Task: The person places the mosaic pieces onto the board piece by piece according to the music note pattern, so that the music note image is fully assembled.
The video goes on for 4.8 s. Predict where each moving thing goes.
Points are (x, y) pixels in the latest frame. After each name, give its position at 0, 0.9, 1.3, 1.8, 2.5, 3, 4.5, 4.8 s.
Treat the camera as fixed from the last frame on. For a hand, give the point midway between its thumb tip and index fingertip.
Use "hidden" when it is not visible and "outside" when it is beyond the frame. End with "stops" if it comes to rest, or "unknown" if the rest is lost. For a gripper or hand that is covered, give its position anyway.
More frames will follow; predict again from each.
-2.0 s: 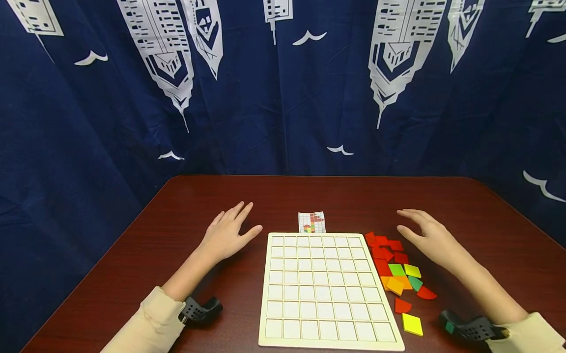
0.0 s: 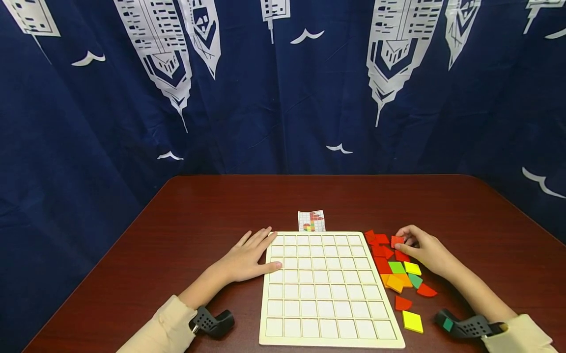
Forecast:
red square tile: (398, 241) (393, 234) (365, 230) (332, 221) (315, 235) stops
right hand: (401, 242) (394, 230) (368, 227) (334, 218) (317, 233) (318, 236) (343, 231) (363, 227)

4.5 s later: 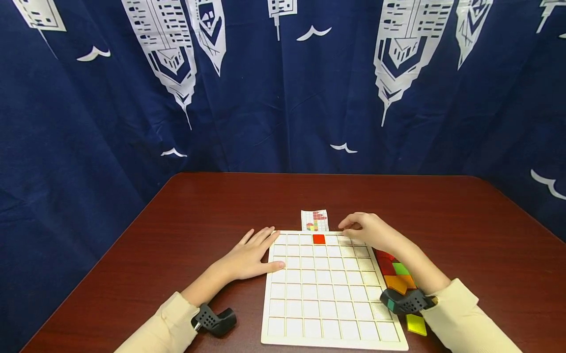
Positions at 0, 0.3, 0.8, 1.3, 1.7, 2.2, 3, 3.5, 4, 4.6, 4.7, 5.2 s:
red triangle tile: (374, 236) (374, 236) (374, 236) (374, 236) (377, 237) (381, 235) (383, 234) (378, 227) (348, 230) (332, 236) stops
right hand: (347, 231) (368, 228) (379, 234) (380, 236) (383, 237) (386, 238) (388, 237) (379, 230) (352, 230) (337, 234) (337, 235) (335, 239)

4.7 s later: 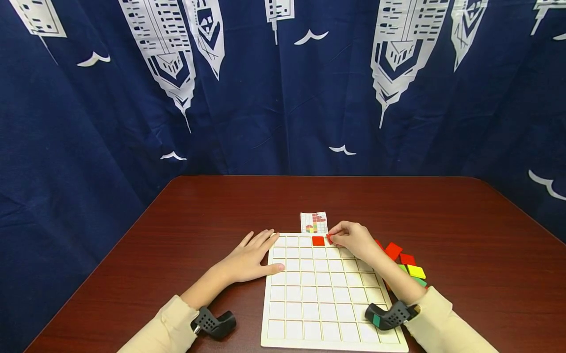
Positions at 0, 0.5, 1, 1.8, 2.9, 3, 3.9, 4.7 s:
red square tile: (394, 250) (394, 250) (394, 250) (394, 250) (394, 250) (394, 250) (394, 246) (372, 236)
right hand: (336, 237) (335, 241) (334, 242) (356, 226) (399, 250) (399, 250) (397, 248) (378, 233)

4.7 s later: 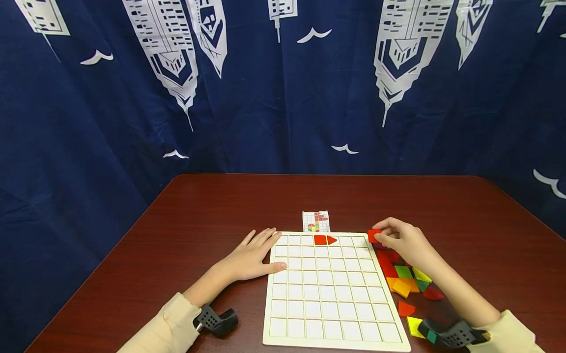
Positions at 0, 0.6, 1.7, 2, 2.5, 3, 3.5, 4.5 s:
red square tile: (375, 235) (333, 236) (322, 250) stops
right hand: (380, 233) (339, 233) (327, 249) (329, 250) (329, 250) (330, 250) (342, 235) (383, 244)

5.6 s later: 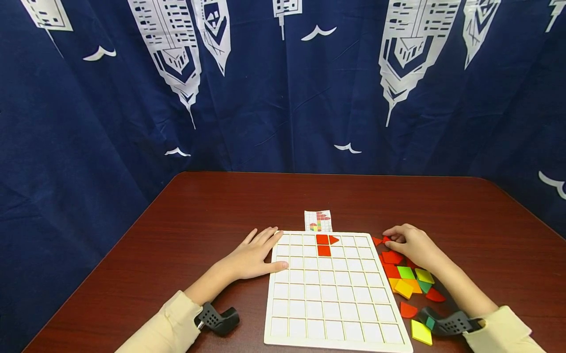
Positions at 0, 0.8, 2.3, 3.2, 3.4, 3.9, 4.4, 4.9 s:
red triangle tile: (386, 239) (387, 238) (383, 236) (343, 246) (338, 248) stops
right hand: (390, 241) (391, 242) (393, 239) (351, 245) (346, 247) (342, 252) stops

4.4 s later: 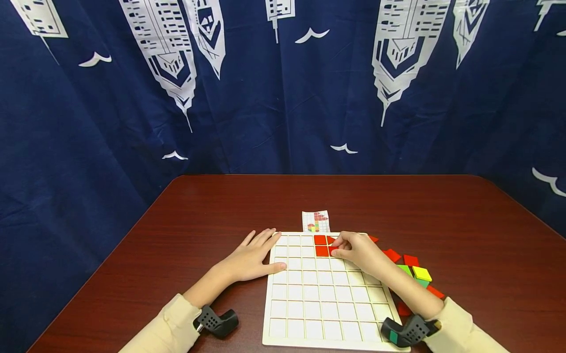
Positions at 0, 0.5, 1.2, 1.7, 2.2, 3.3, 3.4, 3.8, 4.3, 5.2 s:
red triangle tile: (333, 250) (333, 251) (332, 250) (338, 246) (387, 237) stops
red square tile: (386, 256) (386, 256) (386, 256) (386, 256) (386, 256) (386, 256) (386, 256) (387, 254) (379, 249) (336, 246)
right hand: (338, 252) (338, 252) (340, 247) (345, 243) (393, 236) (390, 252) (390, 254) (390, 255) (381, 248) (340, 244)

